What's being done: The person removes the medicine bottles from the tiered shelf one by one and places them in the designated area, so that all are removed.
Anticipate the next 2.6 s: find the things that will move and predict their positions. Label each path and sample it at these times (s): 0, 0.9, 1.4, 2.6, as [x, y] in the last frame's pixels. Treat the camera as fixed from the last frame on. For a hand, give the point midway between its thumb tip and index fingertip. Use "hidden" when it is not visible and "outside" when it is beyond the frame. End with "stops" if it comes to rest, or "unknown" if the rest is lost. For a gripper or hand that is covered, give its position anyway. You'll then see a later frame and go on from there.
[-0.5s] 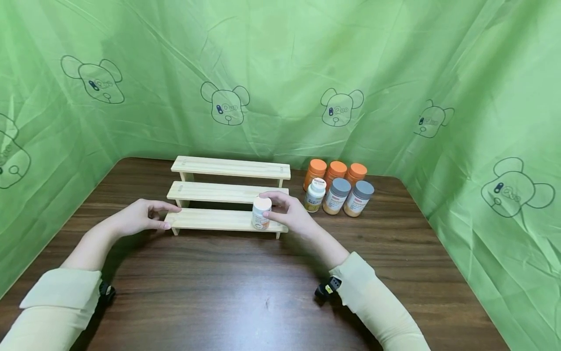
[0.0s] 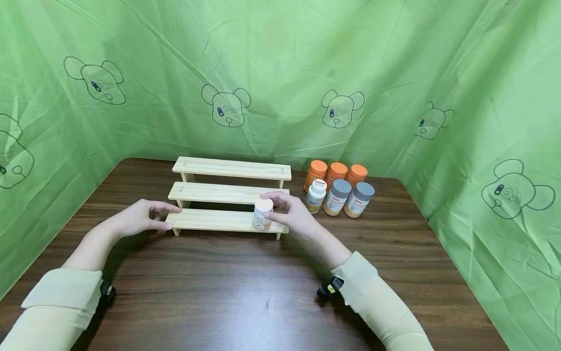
small white medicine bottle with pale cap: [263, 214] [284, 213] [303, 211] [316, 217]
right hand: [261, 207] [283, 206] [304, 204] [317, 212]

